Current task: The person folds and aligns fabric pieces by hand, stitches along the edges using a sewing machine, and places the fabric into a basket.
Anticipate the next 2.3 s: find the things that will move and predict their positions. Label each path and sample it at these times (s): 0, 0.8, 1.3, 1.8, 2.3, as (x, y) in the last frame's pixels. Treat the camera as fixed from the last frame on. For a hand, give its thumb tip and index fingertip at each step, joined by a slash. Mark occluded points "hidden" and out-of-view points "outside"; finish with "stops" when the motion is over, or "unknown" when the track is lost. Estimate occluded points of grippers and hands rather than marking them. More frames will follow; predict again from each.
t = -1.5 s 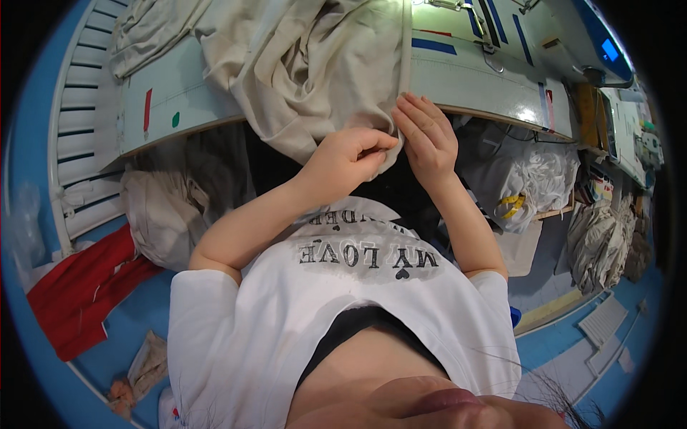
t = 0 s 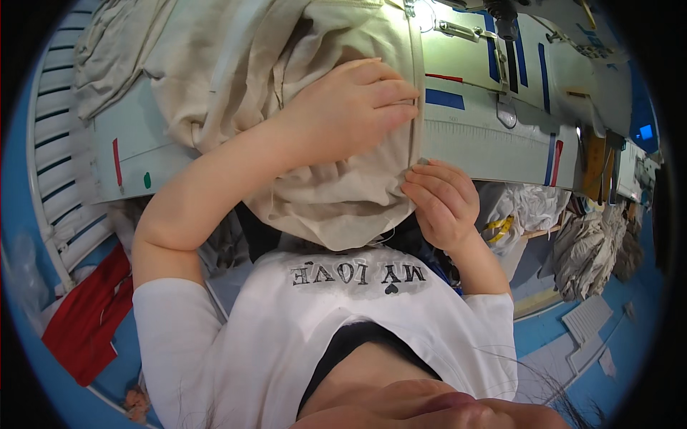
beige fabric garment: (306, 134) (314, 90) (300, 62) (273, 31) (317, 82)
left hand: (383, 121)/(409, 110) (383, 43)/(402, 36) (273, 94)/(278, 79) (312, 80)/(327, 46) (275, 95)/(323, 77)
right hand: (412, 194)/(409, 183) (417, 112)/(409, 97) (358, 160)/(351, 141) (322, 199)/(315, 197) (361, 223)/(359, 216)

